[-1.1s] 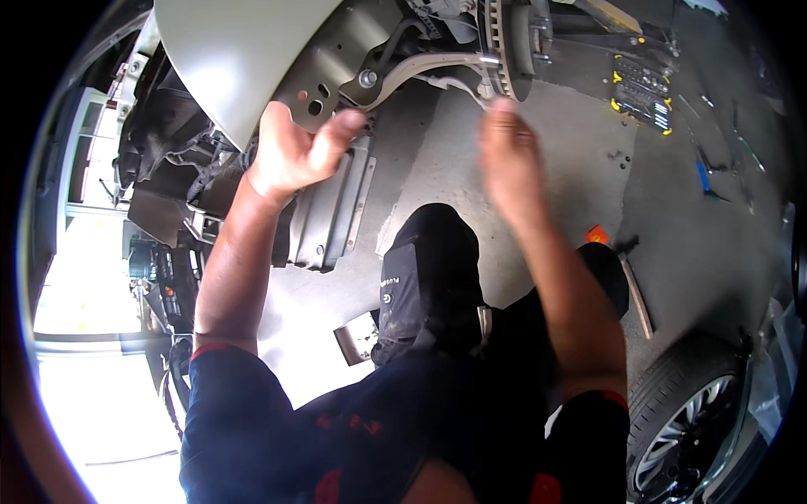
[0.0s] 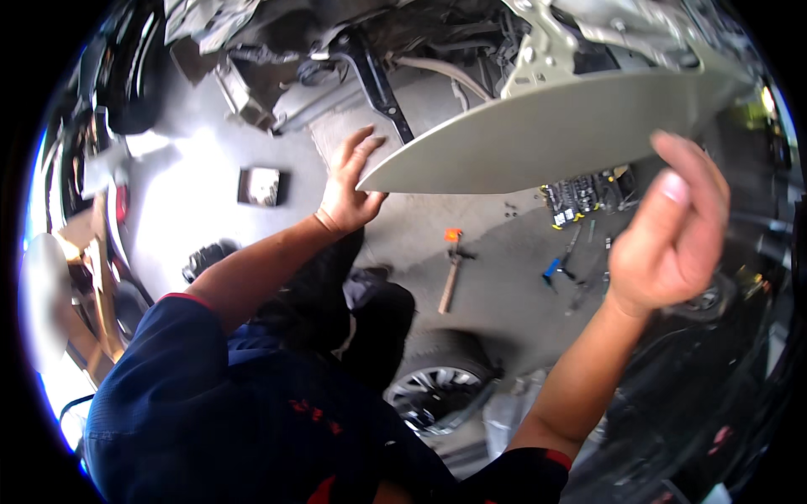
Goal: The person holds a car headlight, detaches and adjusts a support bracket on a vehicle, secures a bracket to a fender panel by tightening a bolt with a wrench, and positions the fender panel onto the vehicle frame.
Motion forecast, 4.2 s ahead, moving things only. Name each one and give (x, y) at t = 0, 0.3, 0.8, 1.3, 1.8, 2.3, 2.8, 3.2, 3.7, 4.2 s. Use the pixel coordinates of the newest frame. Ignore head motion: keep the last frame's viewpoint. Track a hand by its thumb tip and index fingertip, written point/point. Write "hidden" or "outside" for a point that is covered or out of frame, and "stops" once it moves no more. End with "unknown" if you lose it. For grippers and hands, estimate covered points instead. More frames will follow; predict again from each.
gray-green car fender panel: (542, 136) (554, 170) (574, 142) (569, 131) (561, 137) (564, 138) (560, 145) (561, 145) (564, 151) (567, 156)
left hand: (379, 176)/(382, 139) (368, 190)/(391, 179) (364, 180)/(388, 151) (352, 186)/(385, 154) (353, 175)/(373, 149) (356, 174)/(373, 148) (355, 175)/(366, 149) stops
right hand: (663, 165)/(669, 137) (511, 76)/(545, 96) (451, 124)/(440, 133) (461, 130)/(488, 138) (449, 129)/(476, 128) (416, 99)/(432, 136) (428, 148)/(434, 163) (434, 148)/(441, 160) (449, 143)/(452, 160) (450, 148)/(451, 160)

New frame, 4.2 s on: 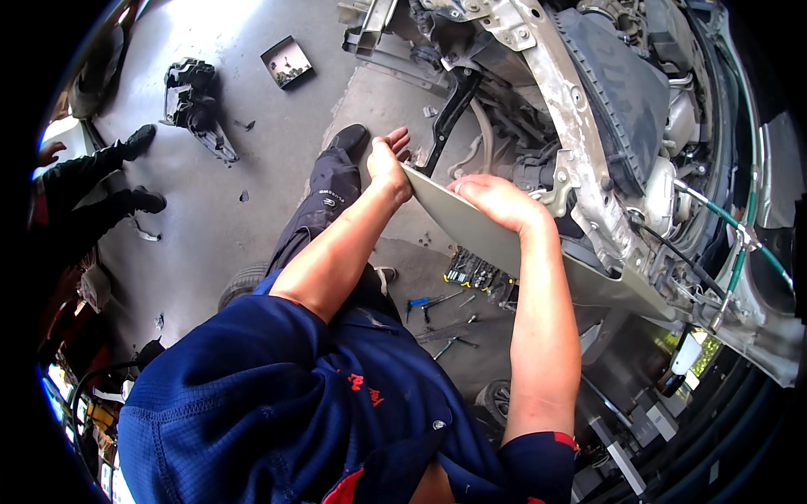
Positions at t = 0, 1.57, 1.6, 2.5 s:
gray-green car fender panel: (504, 243) (482, 244) (480, 246) (528, 250)
left hand: (387, 139)/(404, 127) (377, 141)/(397, 139) (377, 142)/(397, 140) (485, 134)/(485, 145)
right hand: (460, 190)/(450, 192) (521, 211)/(520, 223) (521, 212)/(520, 224) (446, 269)/(452, 263)

